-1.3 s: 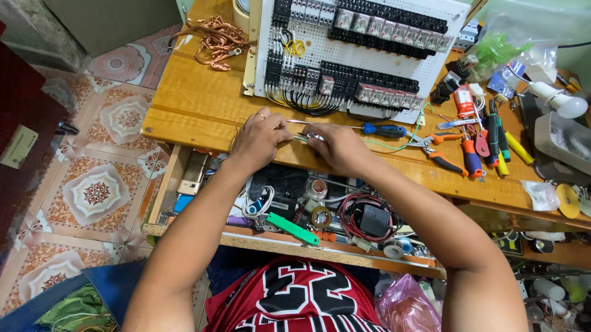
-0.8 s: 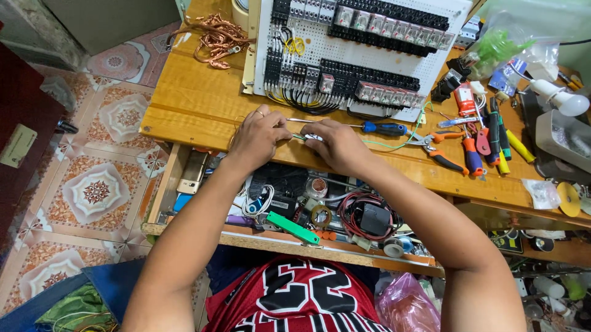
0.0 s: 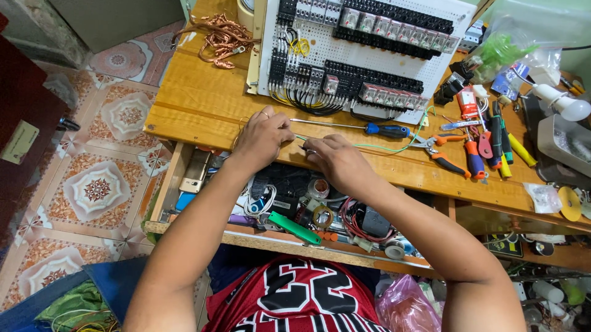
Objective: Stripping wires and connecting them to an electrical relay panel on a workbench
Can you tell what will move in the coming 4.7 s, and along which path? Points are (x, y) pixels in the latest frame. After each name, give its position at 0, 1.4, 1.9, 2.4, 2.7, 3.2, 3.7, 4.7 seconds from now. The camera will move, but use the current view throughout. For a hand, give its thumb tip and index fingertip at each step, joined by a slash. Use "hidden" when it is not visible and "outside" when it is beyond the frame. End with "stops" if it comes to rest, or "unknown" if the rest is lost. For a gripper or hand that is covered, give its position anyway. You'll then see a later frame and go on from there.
thin green and orange wire: (356, 145) (301, 138) stops
silver utility knife: (308, 151) (312, 135) (307, 133) (306, 136) (306, 136) (301, 136) (301, 137) hidden
right hand: (310, 158)/(305, 144) (311, 140)/(309, 133) (305, 137)/(300, 134) (308, 138)/(301, 134) stops

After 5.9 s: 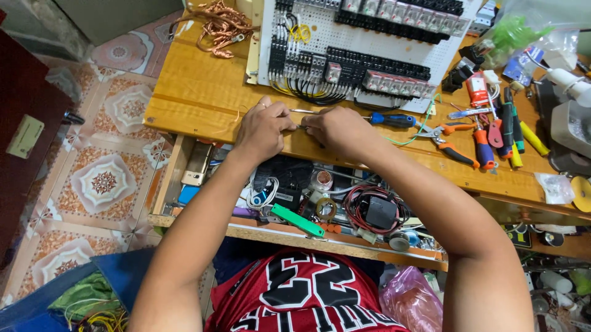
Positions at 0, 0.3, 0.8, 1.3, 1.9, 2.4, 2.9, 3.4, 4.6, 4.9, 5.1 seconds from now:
left hand: (280, 127)/(293, 132) (280, 127)/(292, 131) (278, 127)/(291, 132) (277, 129)/(291, 132) (279, 129)/(292, 132) (278, 125)/(289, 134) (279, 126)/(291, 132) (278, 126)/(290, 131) (299, 123)/(283, 122) (301, 124)/(279, 125) (301, 123)/(277, 125)

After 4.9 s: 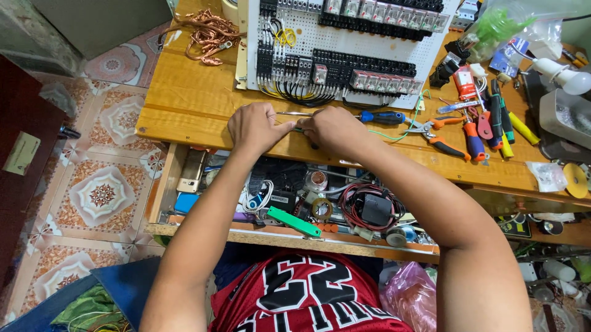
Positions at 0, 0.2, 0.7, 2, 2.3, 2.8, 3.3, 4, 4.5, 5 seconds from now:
thin green and orange wire: (298, 130) (298, 130) (299, 130) (350, 130) (352, 141) (393, 159) (403, 163) (339, 138) (343, 137) (337, 139)
silver utility knife: hidden hidden hidden (310, 144) (302, 197) (320, 218) stops
left hand: (292, 127)/(270, 130) (292, 127)/(268, 129) (291, 125)/(267, 127) (291, 119)/(283, 123) (294, 121)/(291, 121) (306, 132)/(301, 133) (317, 142)/(311, 144) (330, 157)/(316, 171) (330, 160)/(316, 173) (316, 147)/(309, 154)
right hand: (309, 132)/(308, 132) (309, 132)/(306, 130) (310, 133)/(310, 132) (315, 154)/(309, 142) (297, 202)/(291, 194) (322, 143)/(318, 134) (322, 141)/(321, 142) (337, 124)/(339, 131) (345, 120)/(344, 130) (343, 120)/(340, 125)

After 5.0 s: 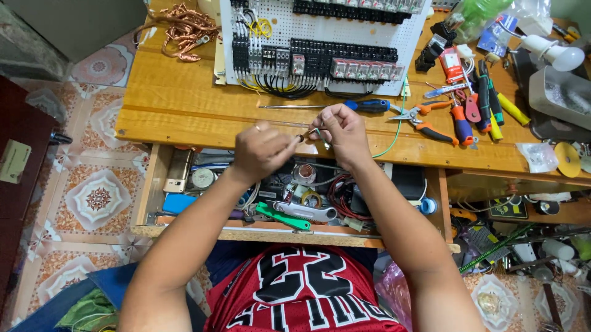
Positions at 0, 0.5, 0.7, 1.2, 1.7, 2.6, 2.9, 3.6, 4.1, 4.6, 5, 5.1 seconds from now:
thin green and orange wire: (317, 131) (305, 129) (303, 128) (303, 130) (310, 126) (327, 120) (329, 121) (360, 145) stops
left hand: (295, 140)/(289, 147) (278, 117)/(272, 119) (284, 133)/(280, 118) (296, 136)/(297, 132) (288, 128)/(290, 127) (297, 134)/(296, 128) (297, 135)/(298, 132) (301, 133)/(301, 130) (297, 131)/(299, 132) (297, 130)/(302, 129) (300, 131)/(302, 134) (299, 130)/(301, 134)
right hand: (323, 111)/(321, 116) (308, 128)/(308, 125) (310, 126)/(309, 122) (305, 128)/(303, 128) (303, 132)/(303, 130) (303, 136)/(301, 129) (301, 139)/(301, 137) (305, 136)/(304, 131) (310, 135)/(308, 133) (302, 136)/(301, 129) (308, 133)/(306, 131) (307, 133)/(306, 131)

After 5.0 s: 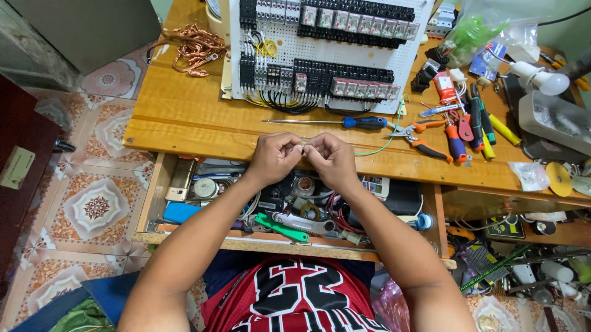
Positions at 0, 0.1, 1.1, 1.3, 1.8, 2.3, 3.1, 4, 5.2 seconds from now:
thin green and orange wire: (360, 154) (360, 157) (316, 144) (310, 141) (379, 135) (371, 147) (313, 142) (315, 141) (310, 143)
left hand: (300, 146)/(303, 149) (300, 145)/(302, 149) (287, 137)/(293, 132) (288, 137)/(294, 130) (294, 148)/(288, 143) (289, 139)/(288, 138) (301, 143)/(305, 141) (312, 147)/(315, 134) (306, 140)/(305, 138)
right hand: (309, 148)/(307, 146) (308, 148)/(307, 146) (334, 129)/(332, 125) (329, 126)/(326, 124) (142, 78)/(149, 80) (111, 109)/(119, 103) (318, 143)/(318, 143) (323, 141)/(325, 143) (314, 146)/(316, 146)

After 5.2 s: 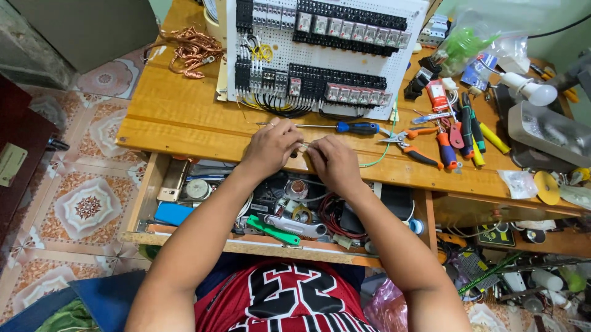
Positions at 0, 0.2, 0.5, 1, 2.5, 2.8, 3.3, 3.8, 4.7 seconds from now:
thin green and orange wire: (305, 146) (329, 152) (326, 151) (325, 152) (284, 143) stops
silver utility knife: (296, 227) (296, 227) (285, 223) (289, 210) (292, 144) (293, 143) (294, 144) (291, 143) hidden
left hand: (301, 143)/(300, 141) (286, 139)/(285, 137) (284, 137)/(284, 137) (280, 137)/(281, 137) (273, 142)/(274, 143) (269, 143)/(274, 143) (266, 145)/(273, 144) stops
right hand: (309, 149)/(311, 149) (298, 187)/(300, 185) (291, 233)/(283, 210) (302, 228)/(286, 209) (298, 149)/(286, 140) (298, 148)/(286, 138) (297, 146)/(283, 135) (296, 147)/(285, 138) (294, 151)/(291, 144)

